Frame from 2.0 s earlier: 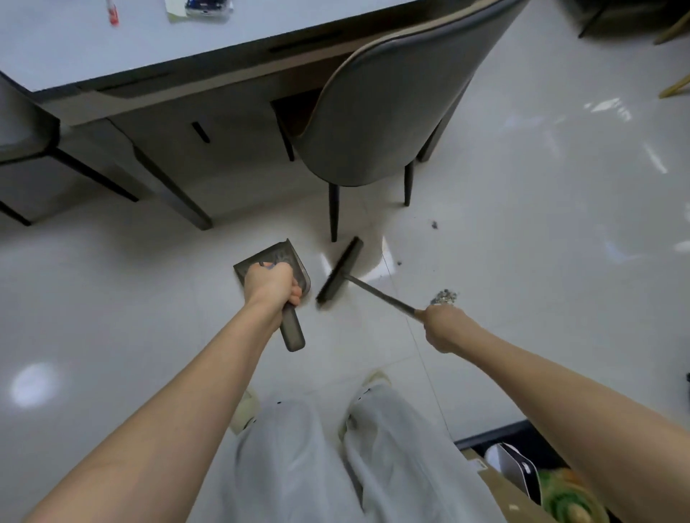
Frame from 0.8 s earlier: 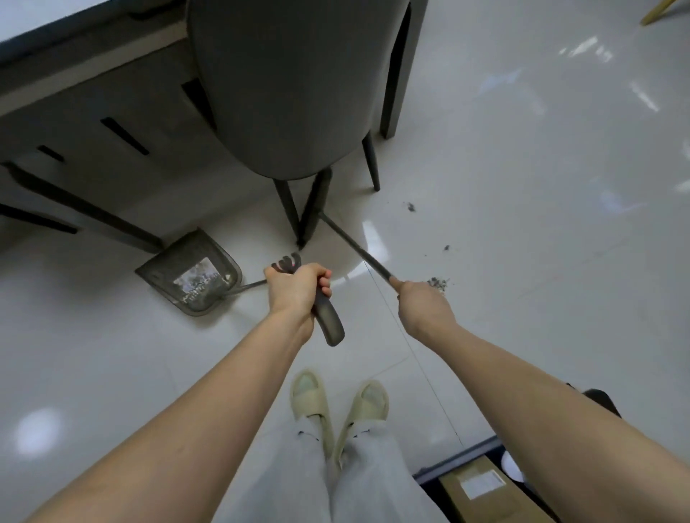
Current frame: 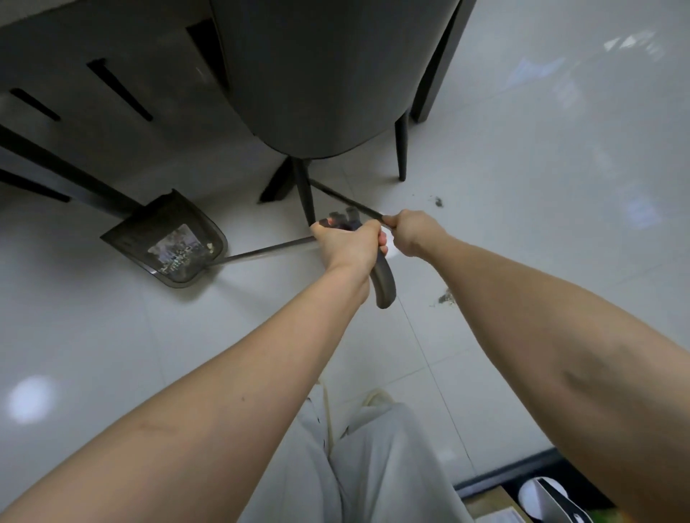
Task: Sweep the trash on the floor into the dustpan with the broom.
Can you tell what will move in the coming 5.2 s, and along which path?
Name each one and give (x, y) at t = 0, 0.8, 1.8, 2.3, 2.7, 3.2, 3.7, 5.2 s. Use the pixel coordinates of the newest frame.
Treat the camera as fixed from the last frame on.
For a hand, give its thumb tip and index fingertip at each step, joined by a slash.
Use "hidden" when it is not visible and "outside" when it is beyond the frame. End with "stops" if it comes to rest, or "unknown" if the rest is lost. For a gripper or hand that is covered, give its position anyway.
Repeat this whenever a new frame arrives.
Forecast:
broom with dark bristles and metal handle: (317, 184) (323, 190) (430, 289) (409, 350) (471, 318) (518, 346) outside outside
long-handled gray dustpan: (169, 243) (181, 232) (207, 313) (327, 404) (365, 405) (542, 303) outside outside
left hand: (373, 232)/(346, 221) (371, 229)/(348, 216) (295, 314)/(319, 299) (284, 364)/(296, 360) (361, 313)/(357, 321) (544, 226)/(571, 222) outside outside
right hand: (404, 229)/(384, 216) (427, 217)/(405, 203) (606, 429)/(560, 387) (583, 471)/(540, 432) outside/(638, 427) outside/(676, 408) outside outside

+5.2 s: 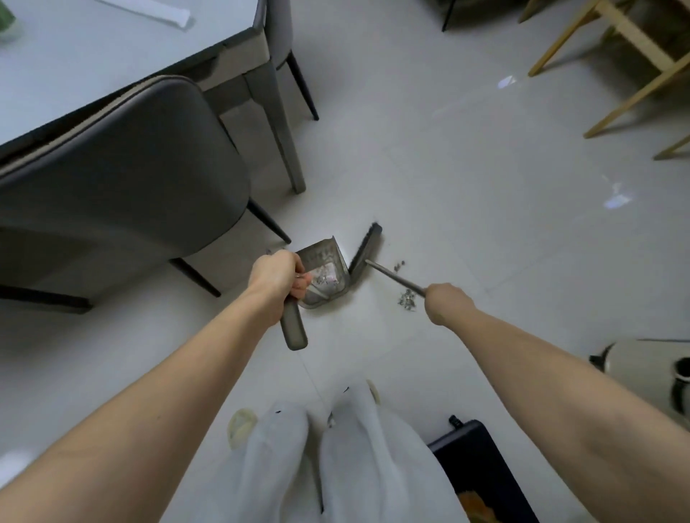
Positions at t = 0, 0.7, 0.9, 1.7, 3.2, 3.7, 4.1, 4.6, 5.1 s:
broom with dark bristles and metal handle: (368, 261) (423, 279) (389, 308) (391, 176) (310, 170) (403, 154) (431, 160) (466, 167) (479, 143)
long-handled gray dustpan: (320, 274) (387, 243) (385, 227) (319, 181) (316, 176) (374, 168) (399, 149) (427, 128) (398, 98)
left hand: (296, 273)/(294, 266) (362, 240)/(365, 236) (361, 233)/(364, 231) (300, 173)/(299, 167) (284, 170)/(294, 175) (346, 162)/(354, 169) unknown
right hand: (436, 301)/(432, 296) (516, 356)/(493, 341) (489, 358)/(468, 345) (452, 251)/(442, 247) (370, 152)/(374, 161) (457, 152)/(463, 154) unknown

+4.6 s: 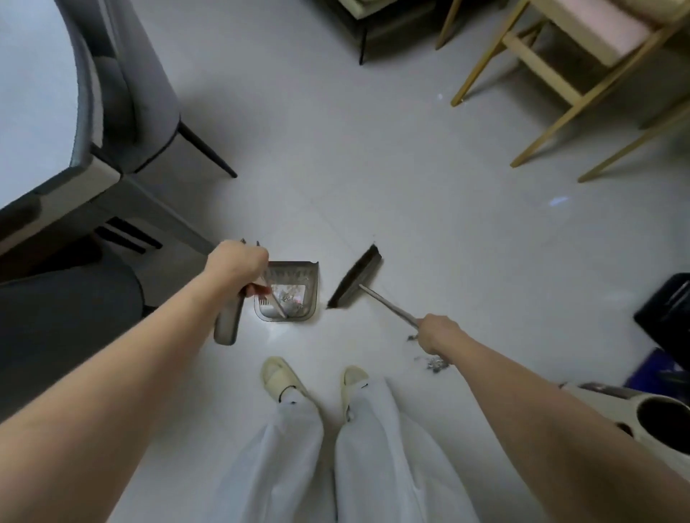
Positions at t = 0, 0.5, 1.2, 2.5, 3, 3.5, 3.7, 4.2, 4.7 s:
broom with dark bristles and metal handle: (361, 286) (363, 274) (253, 171) (210, 127) (197, 121) (334, 172) (391, 202) (456, 178) (428, 30)
long-handled gray dustpan: (287, 291) (252, 250) (233, 71) (188, 16) (204, 1) (308, 50) (365, 64) (420, 60) outside
left hand: (249, 266)/(257, 275) (226, 236)/(234, 238) (209, 132)/(225, 111) (164, 48)/(173, 37) (179, 34)/(193, 25) (286, 62)/(300, 60) (339, 73)/(356, 74) (399, 49)/(415, 49) outside
right hand: (431, 336)/(424, 332) (426, 335)/(422, 340) (343, 187)/(330, 192) (265, 149)/(267, 158) (258, 155)/(259, 163) (377, 216)/(374, 224) (420, 246)/(420, 253) (478, 238)/(475, 243) (443, 77)/(441, 88)

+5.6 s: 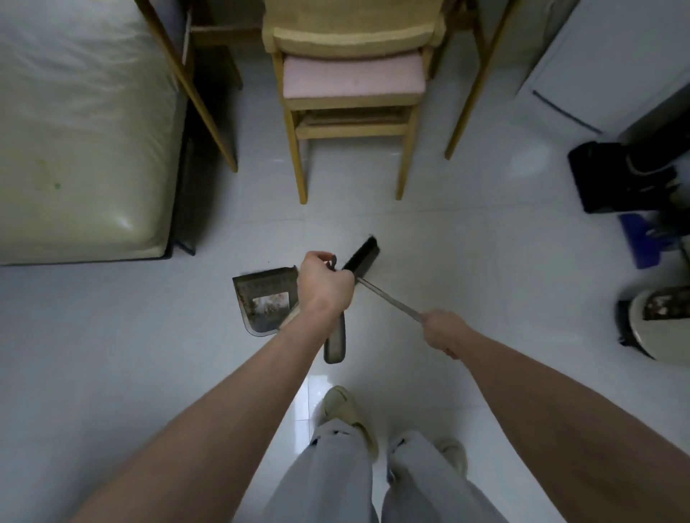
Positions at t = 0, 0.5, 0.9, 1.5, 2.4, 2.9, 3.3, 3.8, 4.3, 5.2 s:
broom with dark bristles and metal handle: (362, 277) (560, 355) outside outside outside outside outside outside outside outside
long-handled gray dustpan: (268, 301) (521, 279) (678, 295) outside outside outside outside outside outside outside
left hand: (337, 275)/(334, 255) (579, 298)/(573, 277) outside outside outside outside outside outside outside outside
right hand: (433, 325)/(430, 322) (644, 446)/(631, 440) outside outside outside outside unknown

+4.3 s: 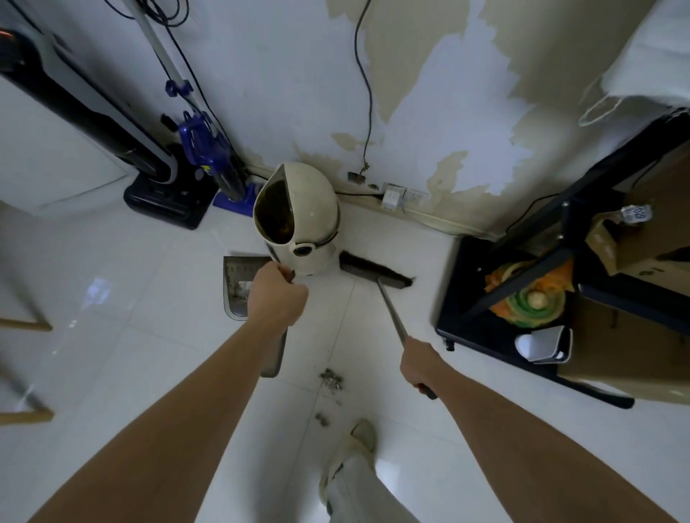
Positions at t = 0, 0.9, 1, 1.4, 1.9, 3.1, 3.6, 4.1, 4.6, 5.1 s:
broom with dark bristles and metal handle: (379, 279) outside outside outside outside outside outside outside outside outside
long-handled gray dustpan: (244, 288) outside outside outside outside outside outside outside outside outside
small pile of gray debris: (331, 380) (331, 380) (331, 380) (331, 380) (331, 380) (331, 380) outside outside outside outside
left hand: (298, 286)/(296, 276) outside outside outside outside outside outside outside outside outside
right hand: (416, 359)/(415, 345) outside outside outside outside outside outside outside outside outside

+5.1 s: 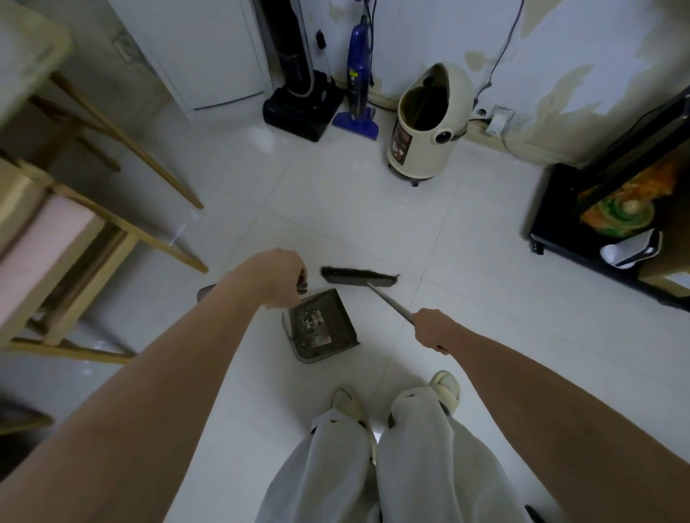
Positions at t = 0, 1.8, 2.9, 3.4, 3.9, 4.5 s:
broom with dark bristles and metal handle: (368, 283) (430, 269) (599, 146) (553, 93) (533, 63) (522, 67)
long-handled gray dustpan: (319, 326) (413, 282) (465, 147) (445, 79) (459, 31) (450, 34)
small pile of gray debris: (313, 322) (403, 279) hidden hidden hidden hidden
left hand: (286, 292)/(291, 294) (393, 259)/(389, 260) (431, 107)/(439, 108) (440, 26)/(433, 33) (462, 9)/(469, 1) (434, 24)/(442, 14)
right hand: (429, 330)/(425, 333) (479, 315)/(482, 319) (607, 76)/(598, 72) (580, 32)/(584, 37) (547, 13)/(547, 22) (520, 49)/(525, 41)

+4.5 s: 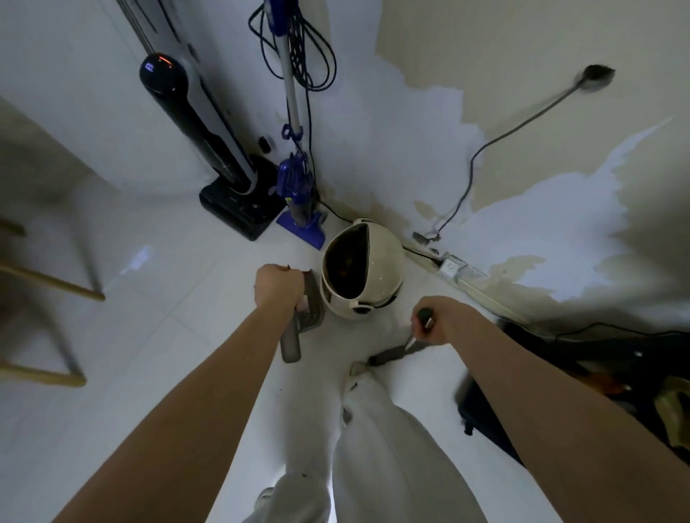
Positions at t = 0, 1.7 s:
broom with dark bristles and metal handle: (403, 349) outside
long-handled gray dustpan: (303, 306) outside
left hand: (288, 283)/(293, 284) outside
right hand: (410, 316)/(414, 315) outside

